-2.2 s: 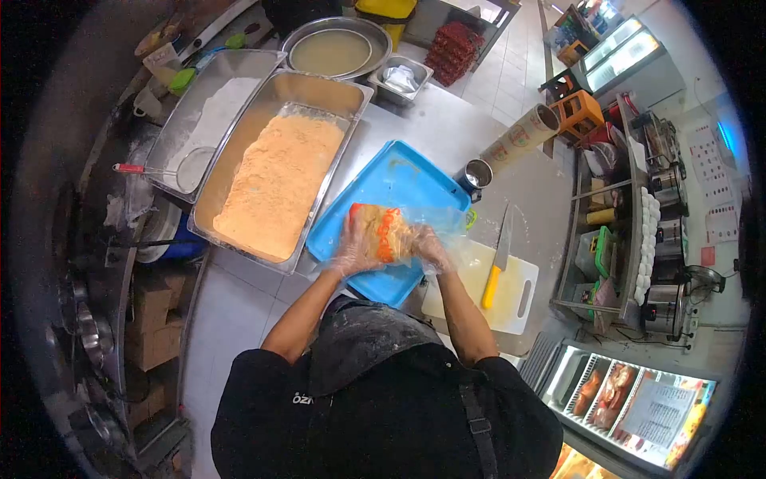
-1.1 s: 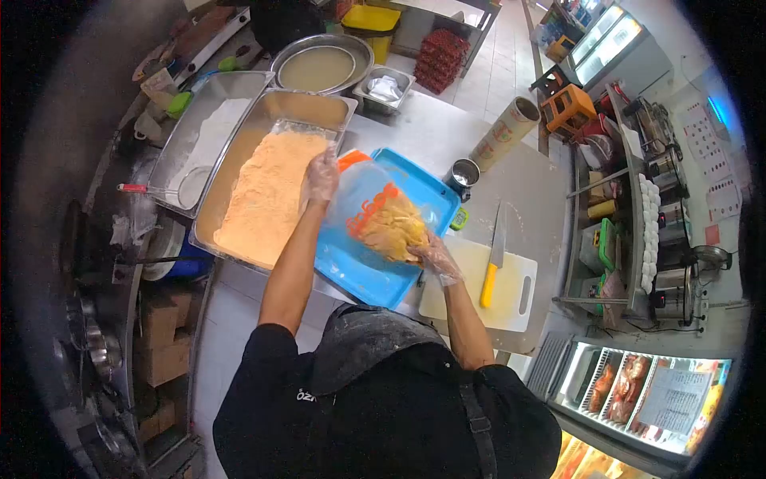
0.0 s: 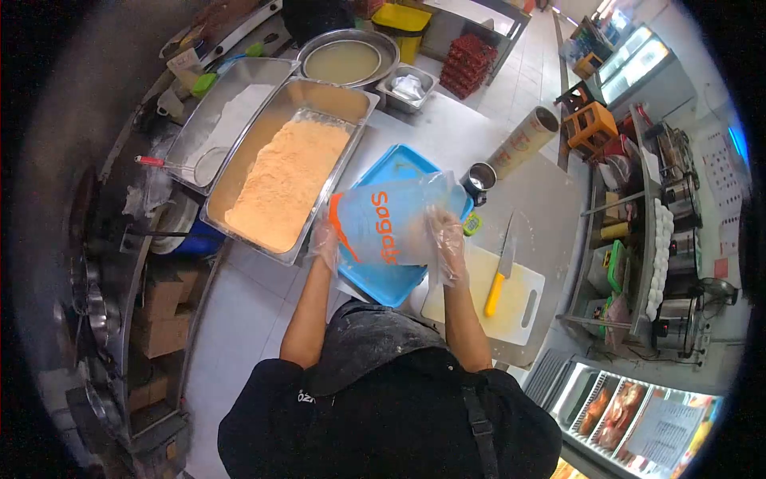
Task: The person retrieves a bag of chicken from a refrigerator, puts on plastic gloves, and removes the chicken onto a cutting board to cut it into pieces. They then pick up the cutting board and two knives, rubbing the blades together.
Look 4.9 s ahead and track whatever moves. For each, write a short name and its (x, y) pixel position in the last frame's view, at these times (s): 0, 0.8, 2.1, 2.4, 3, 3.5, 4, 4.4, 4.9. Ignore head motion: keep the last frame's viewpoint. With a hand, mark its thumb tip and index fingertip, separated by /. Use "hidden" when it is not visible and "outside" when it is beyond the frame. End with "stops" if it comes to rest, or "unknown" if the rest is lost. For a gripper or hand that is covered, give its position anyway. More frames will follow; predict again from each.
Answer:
clear plastic bag with orange print: (389, 223) (373, 237) (354, 218) (353, 242) (335, 236) (341, 244) (324, 230) (330, 240) (320, 238)
left hand: (334, 213)/(338, 219) (371, 228)/(360, 219) (341, 221)/(350, 230) (328, 230)/(339, 232) (348, 242)/(339, 236) (337, 241)/(346, 231) (332, 245)/(329, 237) (362, 259)/(348, 241) (332, 235)/(330, 220)
right hand: (434, 217)/(430, 213) (389, 237)/(396, 240) (353, 253)/(350, 239) (380, 257)/(380, 252) (366, 263)/(361, 251) (381, 247)/(385, 240) (367, 255)/(366, 225) (359, 242)/(344, 227) (376, 212)/(373, 200)

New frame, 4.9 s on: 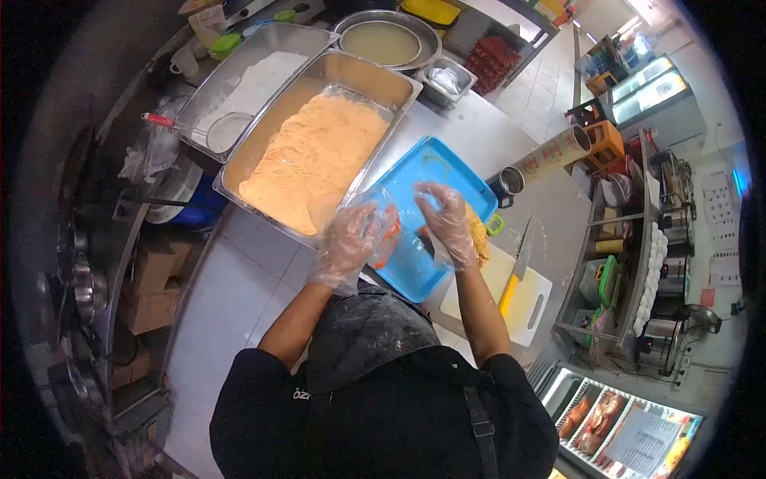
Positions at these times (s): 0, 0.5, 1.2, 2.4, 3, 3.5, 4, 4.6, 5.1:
clear plastic bag with orange print: (369, 225) (364, 219) (355, 239) stops
block of raw marinated chicken: (472, 234) (472, 234) (467, 232) (446, 215) (453, 206) (455, 207) (454, 203) (446, 195) (446, 195)
strip of raw chicken: hidden hidden hidden hidden hidden hidden hidden (468, 242) (444, 234)
left hand: (378, 222)/(376, 206) (413, 256)/(414, 248) (465, 249)/(476, 224) (452, 228)/(452, 210) (462, 234)/(466, 210) (457, 230)/(458, 203) (460, 213)/(453, 184) (451, 219)/(442, 210) (448, 233)/(448, 234)
right hand: (423, 203)/(422, 191) (395, 256)/(400, 249) (474, 254)/(479, 247) (475, 235)/(473, 236) (487, 264)/(489, 265) (499, 276)/(503, 274) (504, 277)/(507, 273) (485, 255)/(488, 253) (459, 232)/(464, 222)

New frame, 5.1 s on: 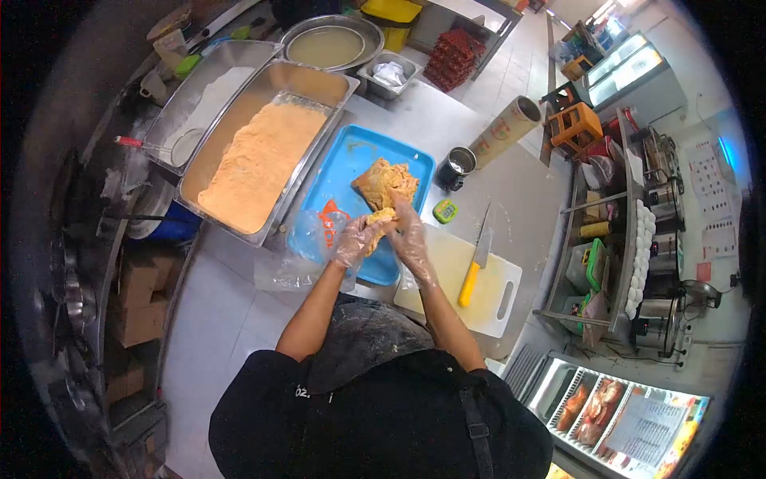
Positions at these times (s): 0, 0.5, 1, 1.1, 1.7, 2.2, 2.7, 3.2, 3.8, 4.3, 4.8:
strip of raw chicken: (379, 223) (378, 229) (359, 228) (358, 228) (375, 212) (485, 260) (451, 273) (465, 277) (466, 277) (461, 276) (459, 274)
yellow-handled knife: (481, 254) (481, 254) (481, 254) (481, 254) (481, 254) (499, 274) (480, 287) (494, 287) (473, 328) (469, 274) (461, 328)
left hand: (383, 221)/(385, 223) (379, 227)/(374, 231) (373, 215)/(371, 217) (371, 214)/(370, 215) (386, 203)/(387, 200) (488, 267)/(486, 259) (451, 280)/(448, 270) (467, 284)/(469, 274) (469, 282)/(464, 279) (460, 282)/(462, 276) (461, 281)/(461, 273)
right hand: (394, 219)/(400, 209) (400, 204)/(398, 202) (393, 206)/(397, 201) (391, 212)/(396, 207) (418, 232)/(425, 220) (497, 284)/(497, 284) (479, 311)/(477, 310) (488, 309)/(489, 305) (473, 349)/(473, 346) (467, 296)/(469, 296) (459, 348)/(461, 350)

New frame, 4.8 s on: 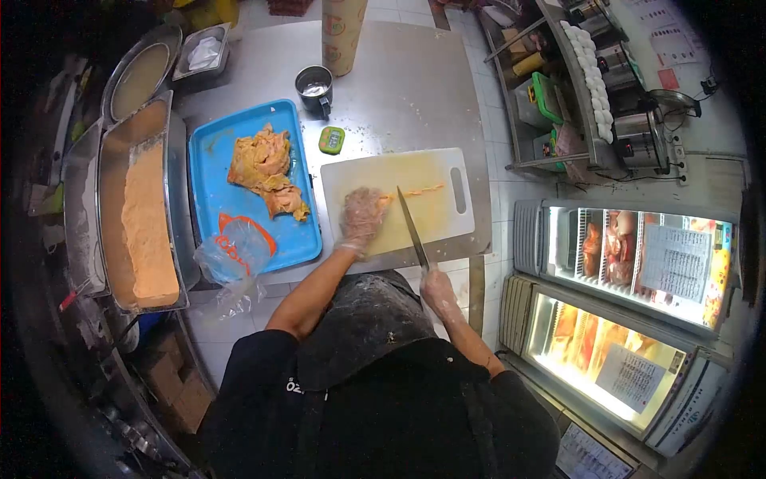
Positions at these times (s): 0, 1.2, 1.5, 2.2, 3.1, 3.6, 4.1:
strip of raw chicken: (382, 199) (378, 207) (376, 206) (373, 205) (369, 209) (366, 217) (364, 218)
yellow-handled knife: (419, 249) (397, 222) (399, 215) (381, 200) (386, 227) (383, 214) (377, 217)
left hand: (388, 205)/(383, 196) (381, 214)/(379, 206) (378, 213)/(376, 208) (381, 213)/(374, 213) (375, 214)/(367, 210) (372, 218)/(364, 206) (373, 221)/(365, 206)
right hand: (428, 272)/(433, 270) (409, 244)/(412, 243) (409, 234)/(412, 232) (391, 229)/(395, 226) (400, 250)/(405, 247) (397, 233)/(402, 230) (390, 245)/(393, 240)

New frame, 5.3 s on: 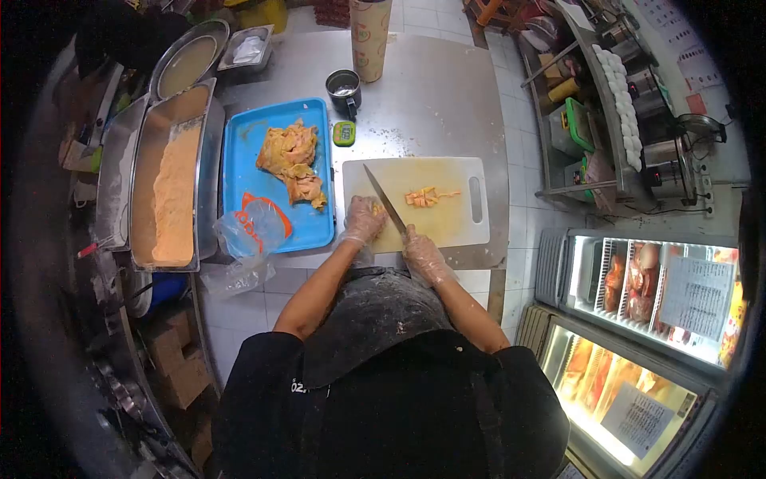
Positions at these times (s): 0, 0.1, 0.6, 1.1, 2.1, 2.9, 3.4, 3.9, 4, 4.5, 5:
strip of raw chicken: (376, 208) (376, 209) (363, 215) (391, 208) (382, 223) (389, 205) (390, 203) (387, 206) stops
yellow-handled knife: (396, 218) (397, 218) (405, 213) (413, 216) (410, 226) (411, 216) (410, 218) (405, 211) (413, 225) (444, 219) (447, 224)
left hand: (387, 216)/(376, 204) (387, 218)/(375, 208) (370, 213)/(360, 213) (404, 209)/(396, 212) (384, 211)/(382, 207) (396, 208)/(388, 202) (399, 206)/(387, 205) (399, 209)/(389, 204) (398, 208)/(388, 204) (398, 212)/(390, 205) (402, 214)/(392, 209)
right hand: (411, 239)/(415, 234) (411, 239)/(415, 235) (420, 236)/(422, 231) (431, 238)/(432, 234) (430, 244)/(432, 242) (428, 237)/(430, 235) (428, 240)/(430, 239) (419, 236)/(421, 230) (428, 248)/(430, 244) (449, 247)/(452, 239) (460, 253)/(460, 230)

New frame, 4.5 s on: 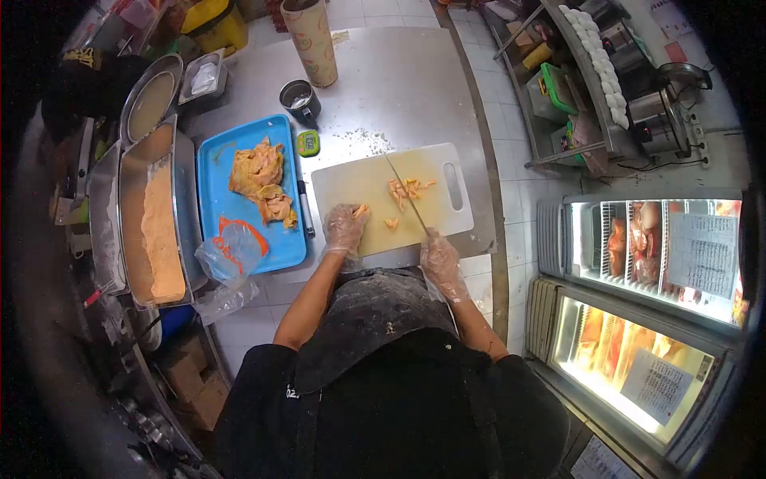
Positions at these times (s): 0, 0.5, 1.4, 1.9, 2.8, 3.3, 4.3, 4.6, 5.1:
yellow-handled knife: (418, 214) (421, 220) (453, 218) (442, 228) (435, 243) (442, 242) (435, 245) (451, 240) (455, 229)
left hand: (371, 215)/(363, 209) (374, 216)/(365, 212) (389, 203)/(378, 185) (395, 217)/(388, 187) (403, 201)/(400, 190) (395, 201)/(395, 189) (375, 188)/(376, 184) (371, 189)/(373, 185) (388, 203)/(387, 202)
right hand: (428, 242)/(430, 233) (440, 247)/(434, 224) (461, 244)/(463, 235) (456, 250)/(458, 247) (450, 263)/(450, 255) (458, 265)/(459, 260) (453, 275)/(450, 249) (461, 271)/(463, 250) (459, 255)/(464, 236)

